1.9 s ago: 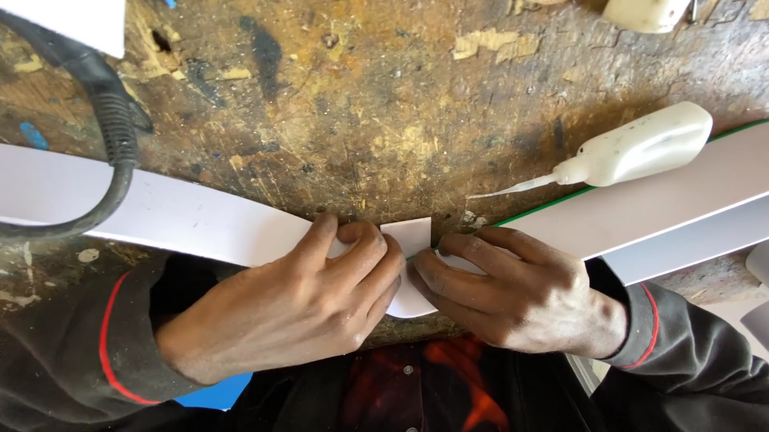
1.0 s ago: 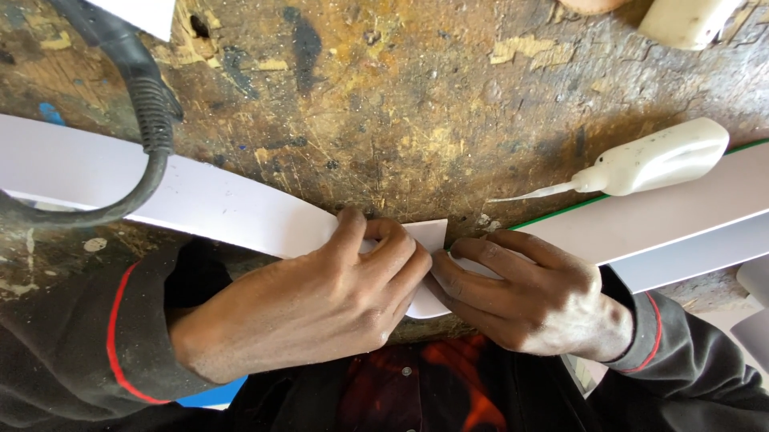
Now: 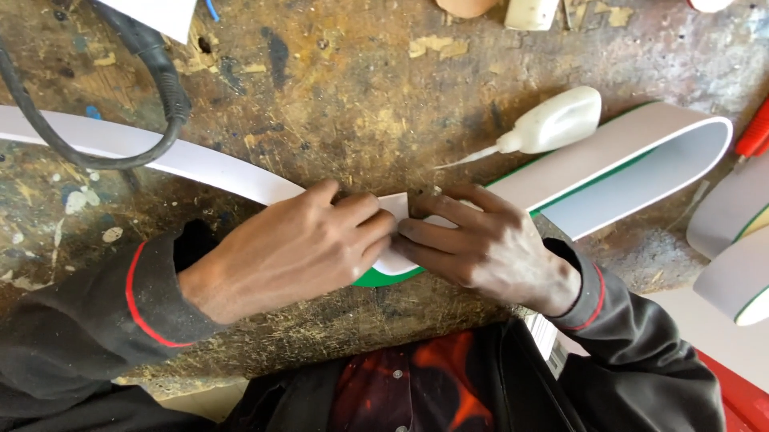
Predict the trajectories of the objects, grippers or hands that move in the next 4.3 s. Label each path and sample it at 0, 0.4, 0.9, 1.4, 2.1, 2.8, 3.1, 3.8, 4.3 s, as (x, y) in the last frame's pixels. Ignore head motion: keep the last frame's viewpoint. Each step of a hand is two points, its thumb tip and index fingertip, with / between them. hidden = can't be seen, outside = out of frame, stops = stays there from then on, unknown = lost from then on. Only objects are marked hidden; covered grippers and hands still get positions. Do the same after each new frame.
white glue bottle with long nozzle: (553, 122) (553, 122) (492, 359) (454, 365) (428, 328) (415, 337) (424, 329) (409, 334) (553, 333)
green acrylic letter with white edging strip: (399, 262) (414, 249) (411, 259) (410, 261) (407, 263) (408, 264) (408, 263) (408, 264) (402, 256)
left hand: (352, 239)/(362, 225) (327, 226)/(365, 222) (330, 224)/(349, 235) (334, 228)/(345, 243) (343, 232)/(343, 244) (339, 233)/(344, 244) (337, 232)/(343, 244) (334, 234)/(342, 247) (320, 225)/(337, 238)
right hand: (407, 233)/(407, 240) (506, 181)/(528, 111) (464, 367)/(517, 353) (430, 374)/(460, 367) (413, 346)/(435, 332) (400, 354)/(418, 343) (410, 343)/(430, 336) (393, 348)/(412, 342) (557, 365)/(616, 355)

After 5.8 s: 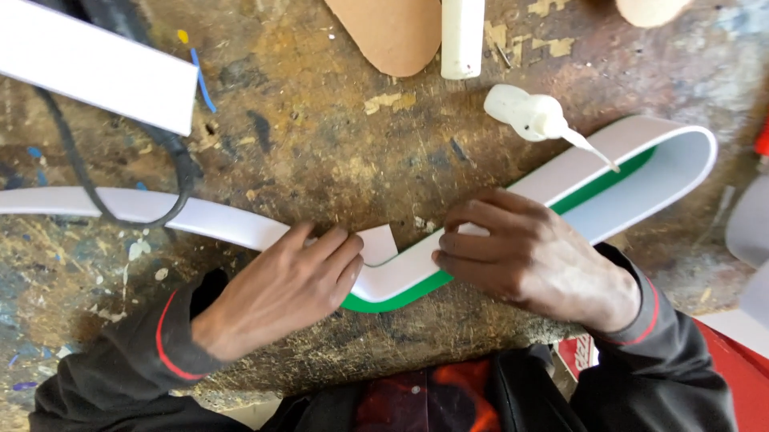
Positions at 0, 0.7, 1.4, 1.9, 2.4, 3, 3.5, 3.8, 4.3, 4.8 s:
green acrylic letter with white edging strip: (399, 276) (396, 263) (382, 269) (377, 269) (377, 267) (377, 267) (385, 273) (391, 269) stops
left hand: (323, 265)/(347, 250) (356, 256)/(341, 251) (356, 264)/(340, 256) (351, 261)/(335, 249) (350, 259)/(345, 236) (353, 261)/(346, 234) (361, 265)/(350, 239) (364, 261)/(356, 243) (364, 261)/(363, 240) (372, 263)/(359, 250)
right hand: (438, 262)/(441, 256) (438, 247)/(442, 247) (397, 257)/(394, 253) (396, 262)/(394, 257) (398, 264)/(394, 254) (399, 262)/(394, 252) (409, 263)/(400, 256) (416, 262)/(405, 253) stops

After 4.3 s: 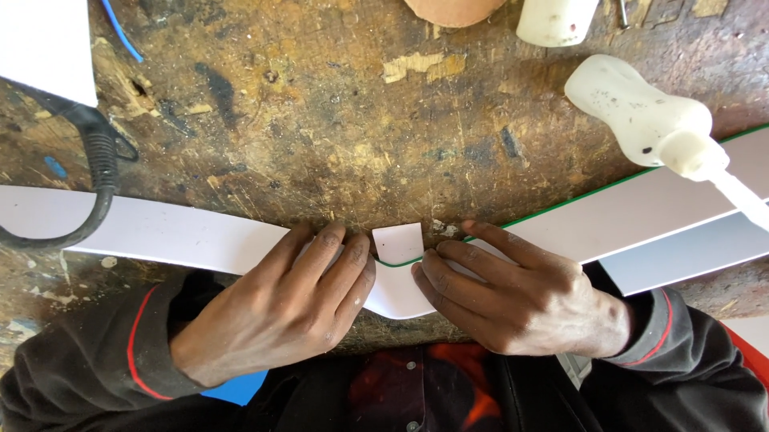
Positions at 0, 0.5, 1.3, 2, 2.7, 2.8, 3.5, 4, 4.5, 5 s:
white glue bottle with long nozzle: (639, 112) (639, 112) (639, 112) (639, 112) (639, 112) (639, 112) (639, 112) (639, 112) (639, 112) (513, 399)
green acrylic letter with white edging strip: (401, 290) (402, 291) (404, 290) (405, 289) (402, 290) (403, 289) (402, 288) (403, 300) (420, 294) (418, 287)
left hand: (366, 287)/(366, 251) (376, 285)/(360, 262) (369, 282)/(360, 263) (379, 282)/(362, 269) (371, 272)/(356, 269) (370, 274)/(360, 265) (368, 273)/(362, 246) (368, 269)/(358, 254) (328, 257)/(339, 274) (304, 264)/(348, 261)
right hand: (436, 290)/(423, 272) (435, 292)/(422, 272) (438, 291)/(426, 271) (430, 287)/(429, 271) (433, 288)/(426, 273) (432, 288)/(427, 272) (436, 289)/(427, 275) (430, 287)/(427, 284) (570, 256)/outside (487, 412)/(548, 397)

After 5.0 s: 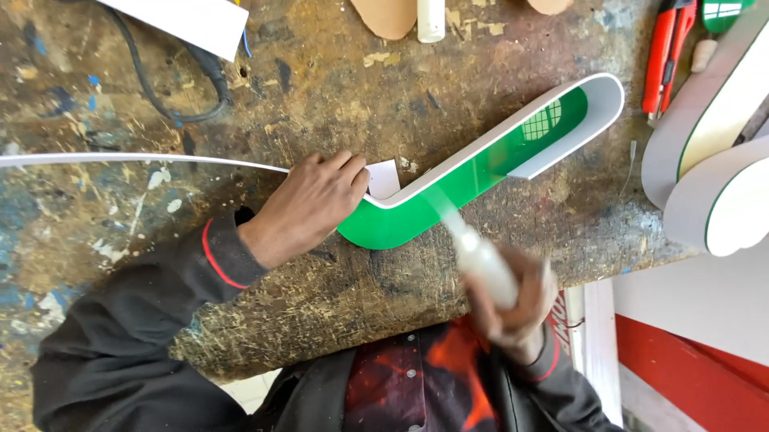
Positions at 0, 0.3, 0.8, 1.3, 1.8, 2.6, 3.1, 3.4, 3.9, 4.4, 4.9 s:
white glue bottle with long nozzle: (487, 271) (420, 288) (393, 269) (372, 269) (369, 270) (397, 272) (465, 111) (426, 81) (417, 121) stops
green acrylic letter with white edging strip: (401, 205) (401, 205) (403, 202) (402, 200) (401, 201) (403, 201) (403, 197) (397, 198) (399, 200) (410, 204) (426, 203)
left hand: (320, 193)/(351, 186) (322, 191)/(356, 181) (323, 188)/(356, 182) (326, 187)/(355, 184) (327, 187)/(355, 185) (324, 189)/(355, 184) (326, 191)/(355, 177) (316, 187)/(352, 176) (324, 203)/(348, 185) (330, 195)/(354, 178) (352, 197)/(378, 181)
right hand: (469, 278)/(506, 248) (401, 293)/(410, 278) (381, 291)/(366, 266) (361, 293)/(345, 276) (356, 294)/(342, 275) (386, 307)/(370, 277) (459, 137)/(475, 93) (428, 108)/(436, 70) (446, 211)/(441, 175) (420, 192)/(420, 187) (447, 188)/(447, 186)

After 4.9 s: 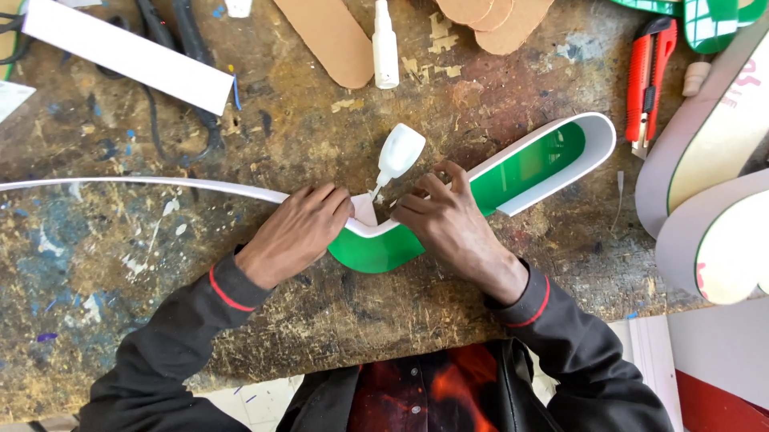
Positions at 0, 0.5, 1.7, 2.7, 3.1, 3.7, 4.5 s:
white glue bottle with long nozzle: (399, 151) (399, 160) (431, 94) stops
green acrylic letter with white edging strip: (384, 233) (386, 232) (375, 221) (372, 219) (372, 217) (371, 218) (380, 226)
left hand: (318, 225)/(342, 212) (337, 220)/(344, 206) (346, 211)/(345, 200) (354, 207)/(346, 201) (355, 204)/(345, 201) (356, 203)/(348, 199) (348, 207)/(342, 208)
right hand: (401, 219)/(401, 217) (399, 171)/(389, 143) (405, 211)/(380, 195) (392, 210)/(393, 213) (392, 211)/(393, 213) (390, 207)/(393, 211) (366, 225)/(369, 227)

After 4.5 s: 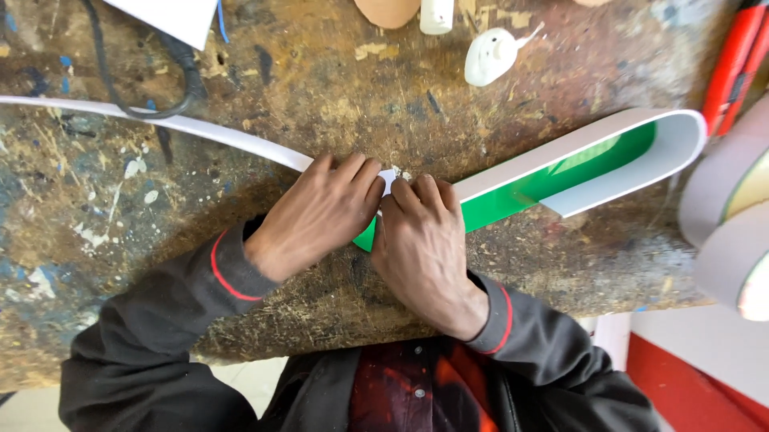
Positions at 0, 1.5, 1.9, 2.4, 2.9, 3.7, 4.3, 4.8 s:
green acrylic letter with white edging strip: (402, 216) (434, 211) (418, 222) (416, 222) (411, 220) (410, 211) stops
left hand: (363, 187)/(355, 189) outside outside outside (334, 193)/(341, 157) (343, 176)/(351, 164) (341, 177)/(351, 166) (338, 180)/(349, 171)
right hand: (389, 217)/(392, 220) (388, 199)/(398, 202) (380, 210)/(395, 217) (380, 212)/(390, 214) stops

